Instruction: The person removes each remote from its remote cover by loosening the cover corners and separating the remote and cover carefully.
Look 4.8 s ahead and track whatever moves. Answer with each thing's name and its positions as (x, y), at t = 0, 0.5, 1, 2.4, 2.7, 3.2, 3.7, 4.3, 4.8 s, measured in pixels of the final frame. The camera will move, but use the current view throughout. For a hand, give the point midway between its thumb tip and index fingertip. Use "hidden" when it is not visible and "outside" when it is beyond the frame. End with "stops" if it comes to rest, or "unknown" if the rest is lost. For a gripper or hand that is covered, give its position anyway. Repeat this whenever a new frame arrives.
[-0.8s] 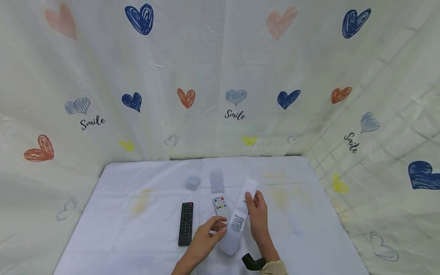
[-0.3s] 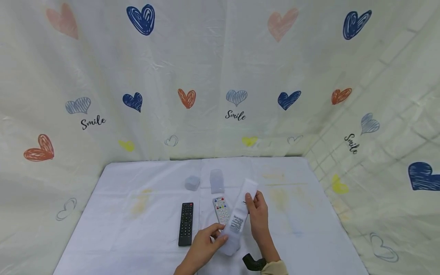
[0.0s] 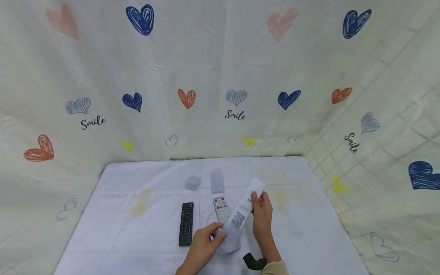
white remote with QR label: (245, 207) (246, 206) (247, 207) (270, 214) (271, 220) (272, 227) (273, 230) (270, 233) (269, 230)
translucent remote cover: (228, 239) (229, 238) (227, 235) (224, 224) (228, 211) (239, 198) (246, 186) stops
left hand: (233, 231) (233, 230) (230, 230) (227, 217) (232, 202) (243, 185) (247, 179) (247, 182) (244, 179)
right hand: (259, 192) (261, 191) (263, 194) (291, 207) (292, 211) (293, 216) (293, 218) (290, 221) (289, 219)

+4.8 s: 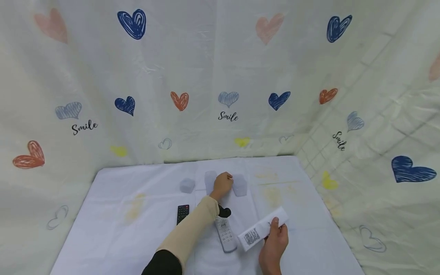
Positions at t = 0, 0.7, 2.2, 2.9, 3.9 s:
white remote with QR label: (263, 228) (263, 221) (245, 226) (244, 221) (250, 219)
left hand: (239, 179) (256, 209) (241, 222) (245, 212) (251, 216)
right hand: (282, 217) (278, 210) (258, 222) (259, 219) (263, 219)

